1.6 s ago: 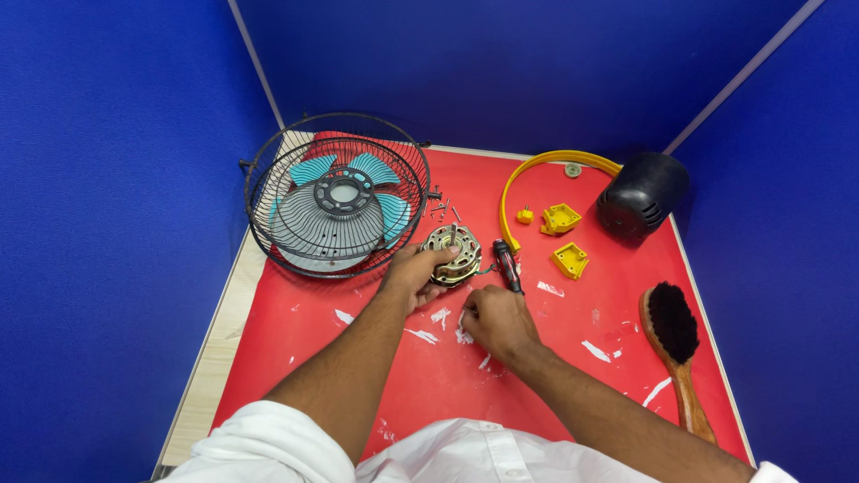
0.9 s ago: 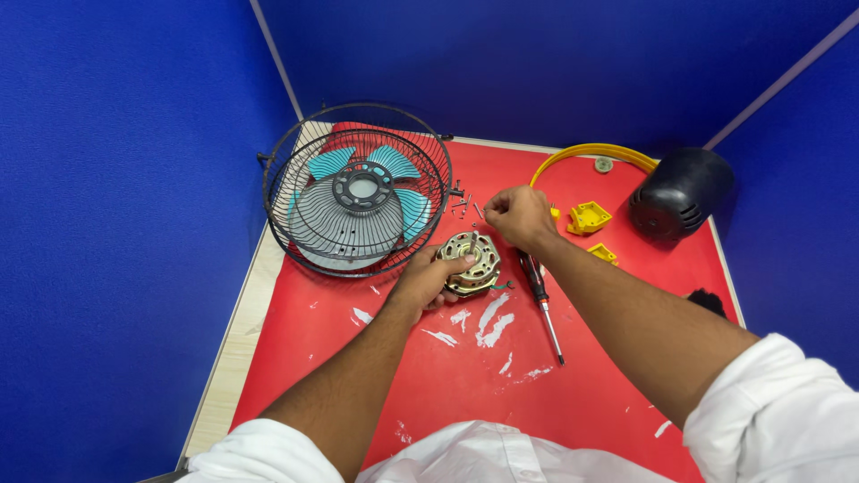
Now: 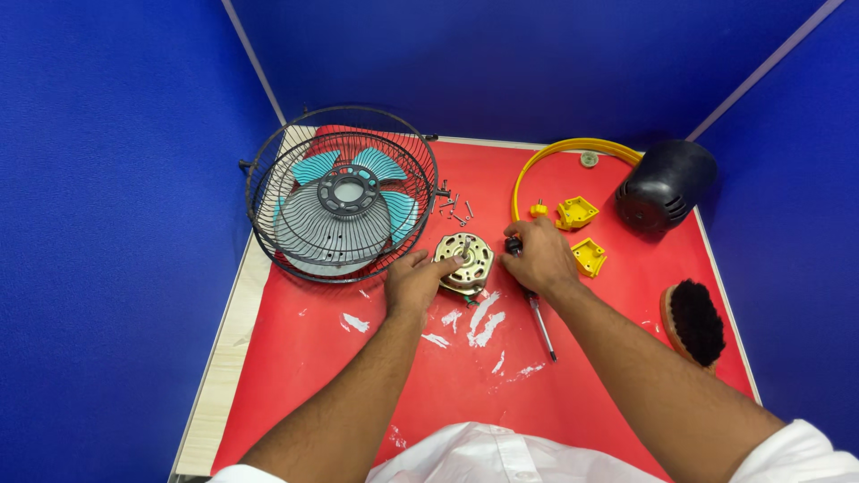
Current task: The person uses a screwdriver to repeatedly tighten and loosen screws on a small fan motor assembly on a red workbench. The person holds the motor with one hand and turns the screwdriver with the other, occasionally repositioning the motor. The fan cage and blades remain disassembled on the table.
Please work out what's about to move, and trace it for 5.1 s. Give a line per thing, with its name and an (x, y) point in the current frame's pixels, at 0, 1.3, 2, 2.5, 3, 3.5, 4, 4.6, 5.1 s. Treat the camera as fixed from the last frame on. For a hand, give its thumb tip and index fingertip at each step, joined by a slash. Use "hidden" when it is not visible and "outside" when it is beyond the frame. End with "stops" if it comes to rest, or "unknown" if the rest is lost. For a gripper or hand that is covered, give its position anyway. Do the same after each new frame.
black-handled screwdriver: (532, 298) (511, 293) (486, 330) (491, 340) (483, 339) (489, 346) (489, 346) (488, 349) (485, 354)
left hand: (459, 260)/(421, 252) (468, 266)/(444, 274) (464, 270)/(444, 270) stops
right hand: (506, 256)/(510, 231) (500, 235)/(520, 179) (474, 263)/(485, 215) (467, 256)/(483, 216) (474, 262)/(473, 226) (467, 251)/(466, 223) (469, 249)/(472, 226) (480, 245)/(468, 219) (477, 245)/(467, 215)

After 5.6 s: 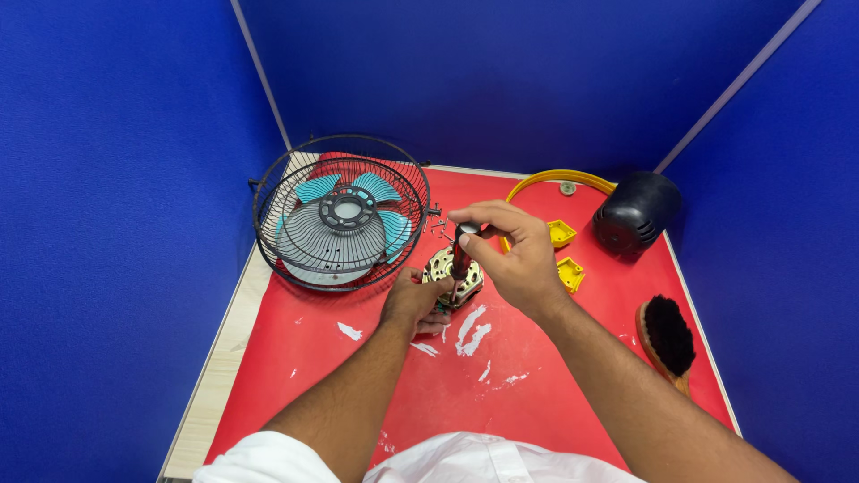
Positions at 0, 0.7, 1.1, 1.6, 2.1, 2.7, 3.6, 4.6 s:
right hand: (467, 241)/(455, 216) (460, 236)/(453, 216) (453, 238)/(446, 217) (444, 241)/(445, 227) (447, 235)/(449, 223) stops

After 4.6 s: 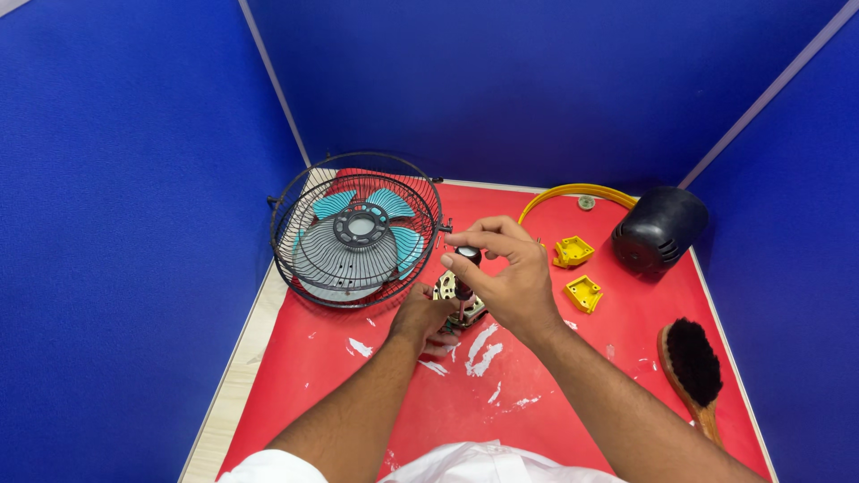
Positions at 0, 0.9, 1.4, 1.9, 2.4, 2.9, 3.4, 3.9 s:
left hand: (466, 301)/(439, 300) (464, 301)/(438, 300) (469, 300)/(440, 300) (459, 302)/(439, 301) (463, 304)/(452, 309) (462, 304)/(460, 315) (470, 301)/(461, 318) (465, 308)/(454, 321)
right hand: (451, 262)/(451, 238) (465, 269)/(449, 253) (454, 269)/(445, 249) (447, 268)/(444, 245) (452, 271)/(444, 251) (457, 270)/(443, 244) (446, 271)/(439, 250) (453, 274)/(440, 257)

